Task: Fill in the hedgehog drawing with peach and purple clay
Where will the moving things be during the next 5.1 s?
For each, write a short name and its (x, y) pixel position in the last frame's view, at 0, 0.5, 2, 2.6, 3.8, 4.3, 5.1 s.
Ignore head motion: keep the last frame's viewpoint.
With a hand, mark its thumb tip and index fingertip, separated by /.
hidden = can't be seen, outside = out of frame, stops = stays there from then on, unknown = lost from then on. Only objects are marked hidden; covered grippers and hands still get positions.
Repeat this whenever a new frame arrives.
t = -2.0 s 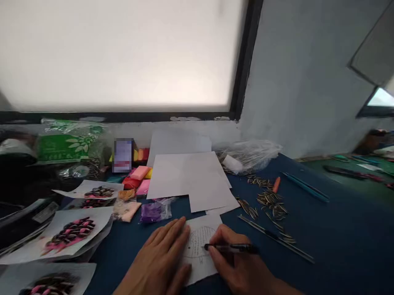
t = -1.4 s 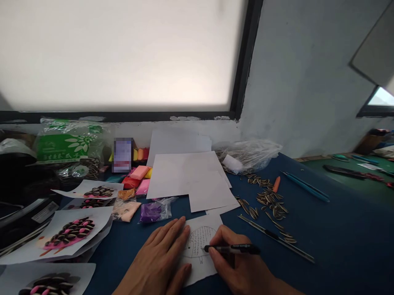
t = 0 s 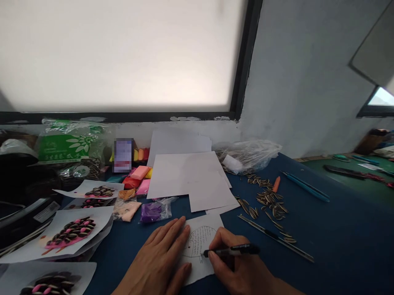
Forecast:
black pen: (231, 251) (237, 239) (230, 243) (231, 244) (232, 246) (232, 246) (234, 237)
right hand: (210, 254)/(214, 259) (215, 238)/(221, 245) (211, 242)/(216, 247) (213, 243)/(216, 247) (212, 247)/(217, 252) (212, 248)/(217, 253) (213, 238)/(219, 245)

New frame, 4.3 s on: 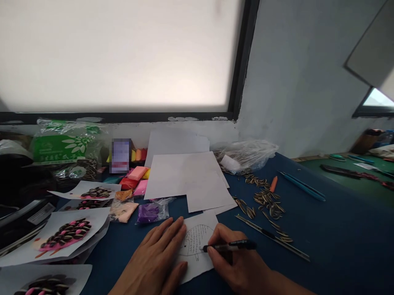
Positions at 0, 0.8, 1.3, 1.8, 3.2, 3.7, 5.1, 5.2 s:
black pen: (228, 246) (231, 237) (231, 238) (231, 239) (232, 242) (231, 244) (234, 233) (233, 234)
right hand: (209, 248)/(214, 253) (210, 238)/(216, 245) (211, 238)/(216, 245) (212, 240)/(215, 245) (213, 244)/(217, 249) (212, 247)/(215, 252) (213, 232)/(218, 240) (213, 232)/(217, 241)

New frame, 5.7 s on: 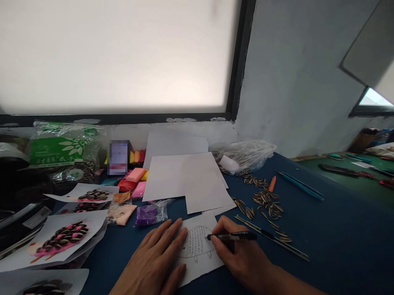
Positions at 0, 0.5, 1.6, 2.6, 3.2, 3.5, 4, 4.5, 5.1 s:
black pen: (231, 236) (231, 237) (232, 234) (232, 231) (233, 231) (235, 229) (235, 234) (231, 238) (231, 238)

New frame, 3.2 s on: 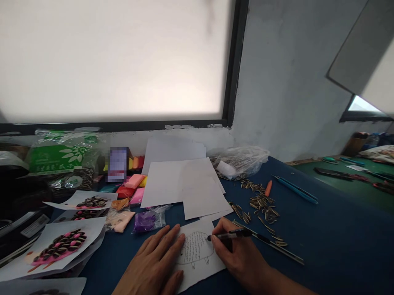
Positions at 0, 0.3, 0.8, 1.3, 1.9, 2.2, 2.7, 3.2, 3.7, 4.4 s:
black pen: (229, 235) (232, 234) (231, 238) (228, 242) (227, 243) (227, 243) (231, 240) (228, 240) (228, 241) (231, 235)
right hand: (211, 235)/(215, 243) (212, 233)/(216, 242) (211, 238)/(216, 245) (208, 243)/(213, 250) (208, 244)/(213, 251) (209, 244)/(213, 252) (210, 239)/(215, 247) (209, 240)/(215, 248) (209, 242)/(215, 250) (212, 234)/(215, 241)

